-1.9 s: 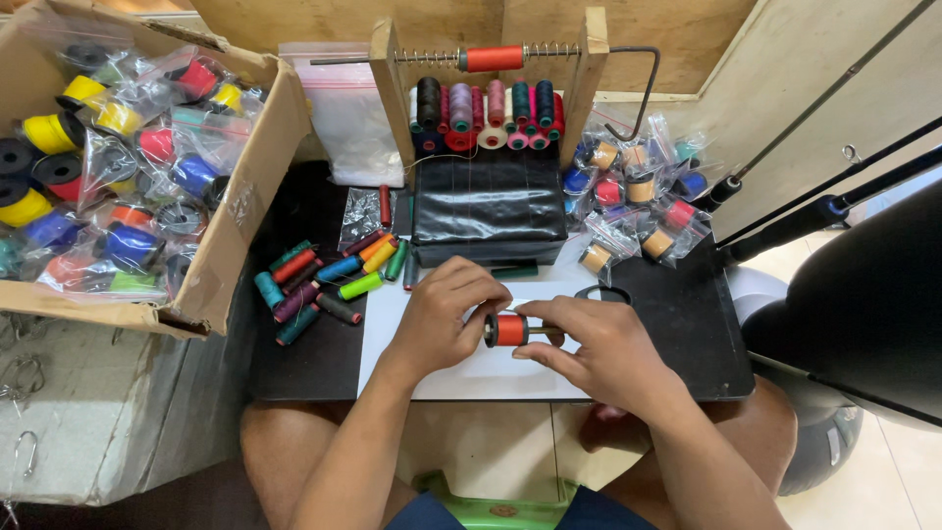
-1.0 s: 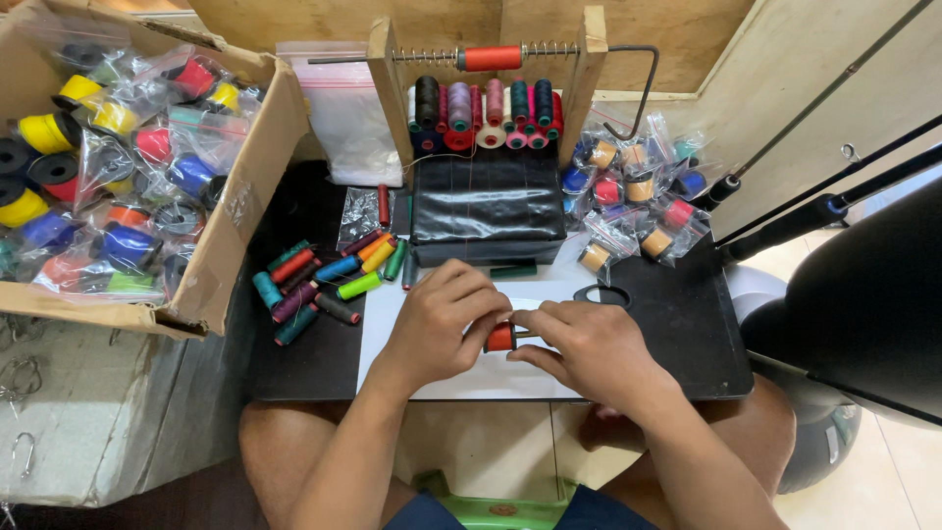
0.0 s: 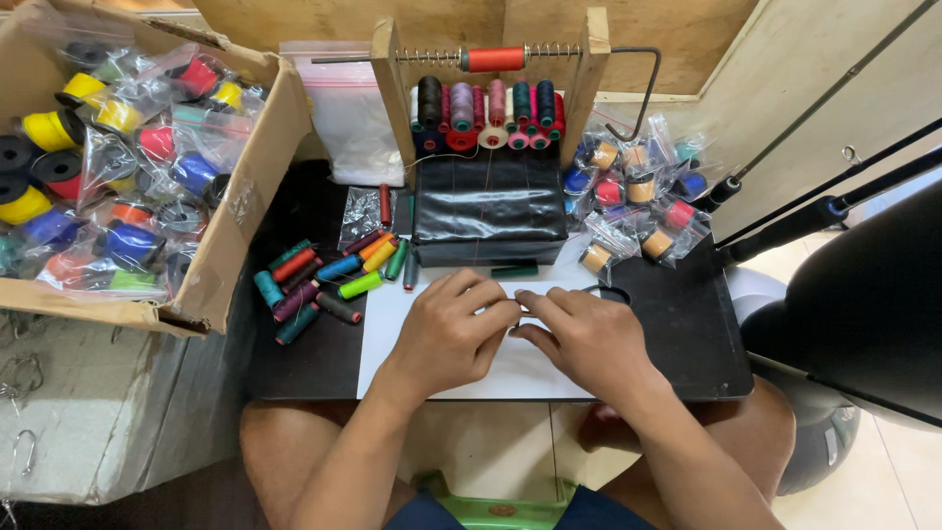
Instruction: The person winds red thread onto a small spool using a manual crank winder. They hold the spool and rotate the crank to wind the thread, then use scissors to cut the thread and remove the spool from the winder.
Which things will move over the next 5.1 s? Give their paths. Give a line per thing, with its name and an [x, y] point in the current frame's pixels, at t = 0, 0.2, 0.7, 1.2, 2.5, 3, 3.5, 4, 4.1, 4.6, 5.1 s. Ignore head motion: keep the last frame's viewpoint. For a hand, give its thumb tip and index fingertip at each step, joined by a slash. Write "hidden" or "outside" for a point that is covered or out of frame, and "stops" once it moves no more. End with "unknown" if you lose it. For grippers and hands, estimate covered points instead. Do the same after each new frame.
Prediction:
small black spool of red thread on a metal spindle: [504, 323] [497, 333] [525, 295] [517, 312] [507, 333] [527, 303] [507, 330] [518, 321] [525, 303] [506, 333] [519, 317]
right hand: [524, 325]/[524, 298] [510, 344]/[512, 315] [528, 316]/[537, 278] [526, 326]/[525, 301] [521, 343]/[518, 316] [534, 324]/[537, 288] [525, 339]/[520, 312] [525, 340]/[526, 300] [533, 323]/[536, 287] [522, 343]/[517, 315] [527, 336]/[528, 300]

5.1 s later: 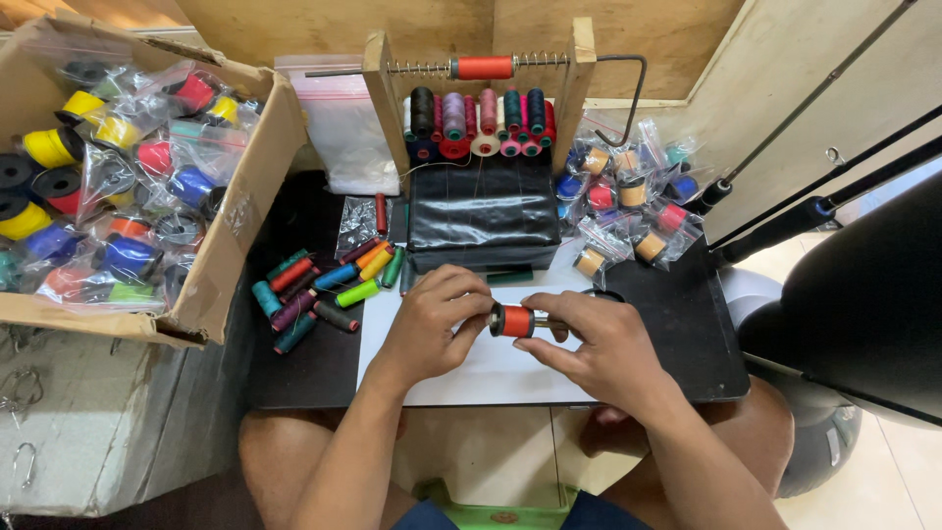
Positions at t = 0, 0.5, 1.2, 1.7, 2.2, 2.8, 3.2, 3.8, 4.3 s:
small black spool of red thread on a metal spindle: [514, 321] [522, 295] [527, 299] [506, 323] [521, 304] [502, 342] [522, 311] [509, 317] [505, 338]
left hand: [489, 310]/[492, 316] [496, 323]/[502, 339] [496, 314]/[496, 320] [491, 309]/[495, 321] [490, 312]/[493, 317] [492, 308]/[495, 315] [493, 316]/[495, 323] [497, 315]/[500, 324] [488, 298]/[489, 306]
right hand: [522, 340]/[522, 304] [531, 311]/[535, 282] [534, 321]/[536, 282] [523, 337]/[522, 309] [529, 324]/[532, 288] [520, 352]/[517, 325] [529, 329]/[531, 295] [523, 333]/[522, 305] [518, 352]/[513, 316]

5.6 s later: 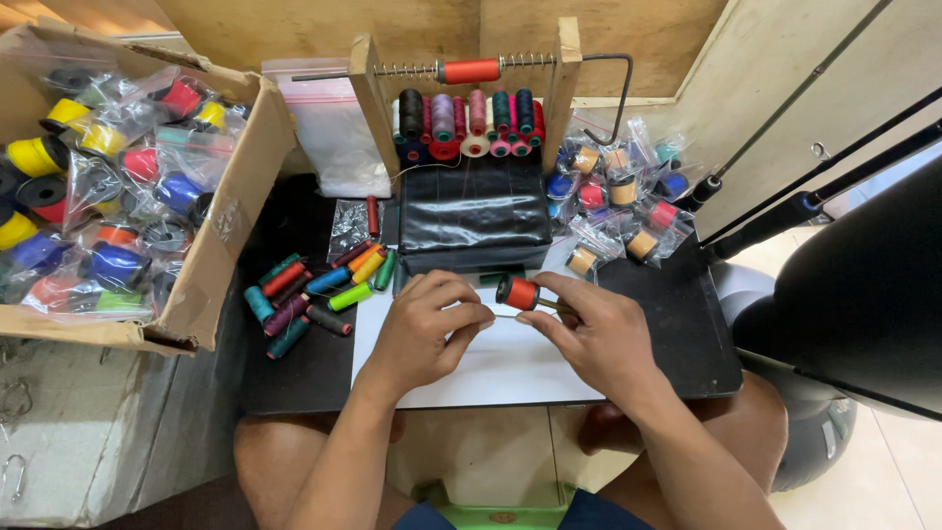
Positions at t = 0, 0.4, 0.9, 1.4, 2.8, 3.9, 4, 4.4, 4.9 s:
small black spool of red thread on a metal spindle: [518, 293] [491, 347] [511, 302] [491, 343] [506, 325] [512, 301] [505, 310] [487, 357] [515, 295]
right hand: [528, 313]/[531, 279] [506, 356]/[503, 326] [520, 322]/[523, 285] [507, 353]/[501, 324] [514, 345]/[511, 306] [522, 321]/[524, 285] [517, 330]/[515, 295] [501, 369]/[497, 336] [525, 317]/[528, 285]

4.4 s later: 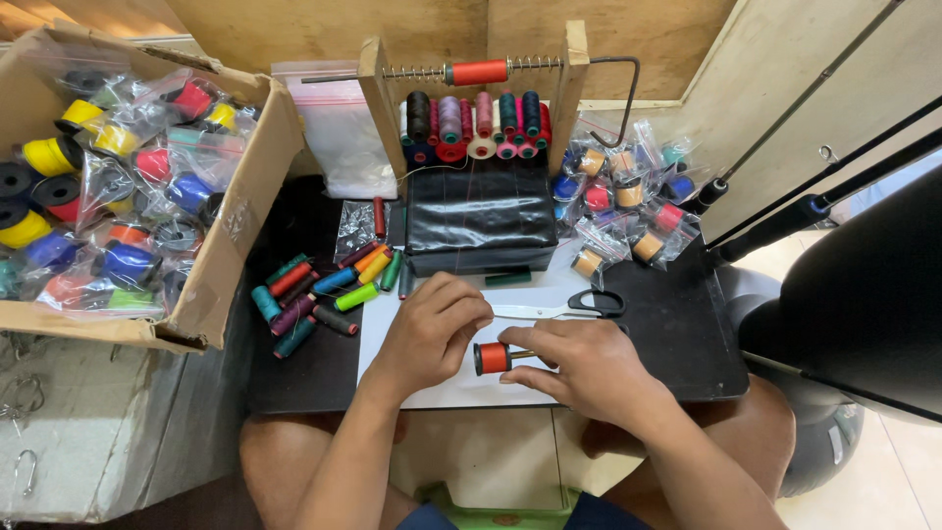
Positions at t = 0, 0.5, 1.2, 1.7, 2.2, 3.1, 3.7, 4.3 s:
small black spool of red thread on a metal spindle: [492, 358] [520, 297] [494, 360] [519, 299] [496, 366] [500, 345] [521, 307] [495, 359]
left hand: [488, 315]/[488, 325] [499, 331]/[497, 343] [490, 321]/[491, 331] [502, 330]/[505, 339] [496, 322]/[501, 332] [498, 329]/[503, 337] [505, 331]/[502, 338] [497, 329]/[500, 336]
right hand: [505, 370]/[502, 337] [530, 319]/[532, 286] [507, 372]/[500, 339] [526, 321]/[532, 286] [510, 376]/[504, 341] [513, 356]/[511, 329] [527, 330]/[530, 293] [509, 366]/[507, 338]

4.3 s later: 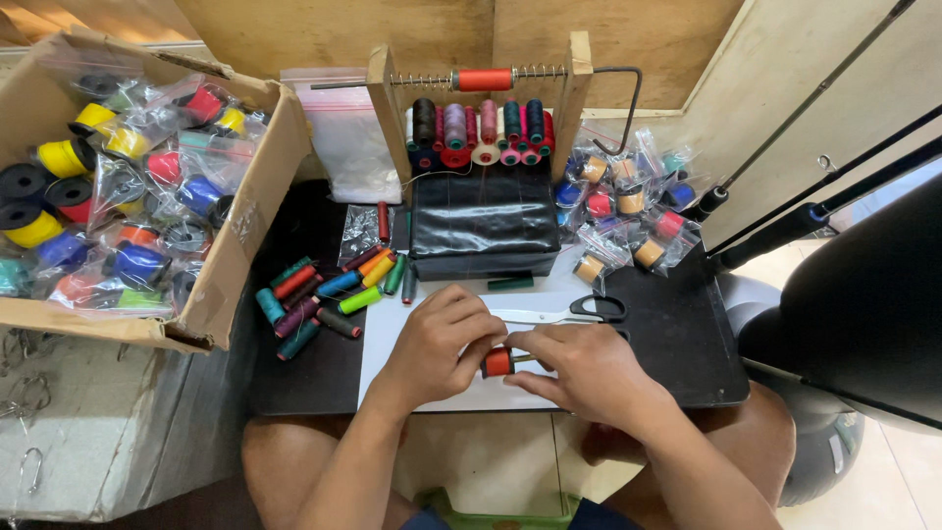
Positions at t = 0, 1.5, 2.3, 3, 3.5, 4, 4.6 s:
small black spool of red thread on a metal spindle: [497, 362] [513, 324] [492, 357] [515, 305] [495, 361] [529, 299] [503, 356]
left hand: [500, 333]/[503, 340] [497, 325]/[501, 332] [501, 316]/[505, 321] [504, 334]/[504, 347] [503, 317]/[502, 323] [511, 331]/[512, 335] [499, 312]/[500, 318]
right hand: [512, 369]/[510, 342] [522, 343]/[525, 307] [505, 368]/[507, 339] [526, 323]/[531, 295] [507, 373]/[508, 340] [535, 319]/[542, 284] [515, 368]/[509, 337]

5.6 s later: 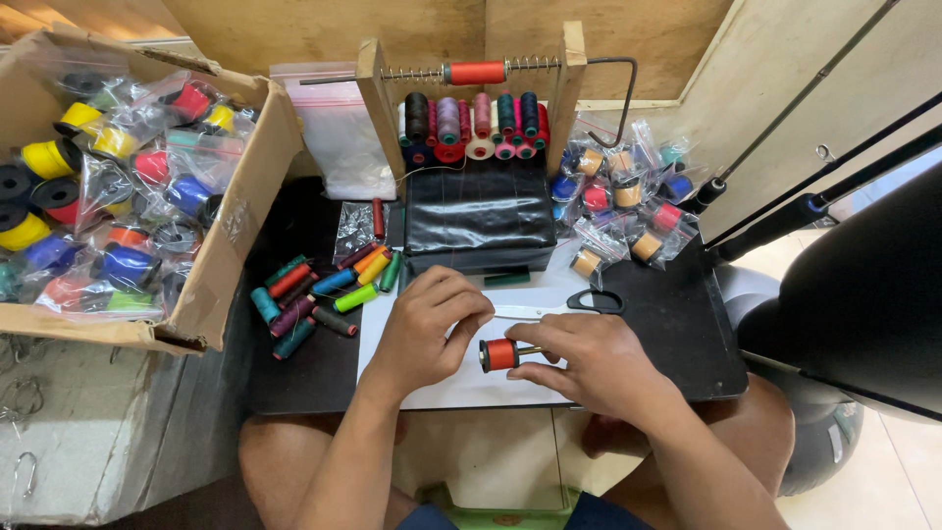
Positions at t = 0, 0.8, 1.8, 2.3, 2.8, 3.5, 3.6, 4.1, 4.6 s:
small black spool of red thread on a metal spindle: [499, 355] [506, 321] [509, 320] [506, 340] [517, 306] [511, 331] [520, 315] [505, 328] [521, 311]
right hand: [511, 364]/[508, 333] [522, 335]/[520, 308] [522, 338]/[519, 308] [518, 357]/[512, 321] [528, 326]/[531, 294] [521, 350]/[520, 313] [524, 336]/[528, 296] [519, 341]/[518, 312] [528, 333]/[532, 295]

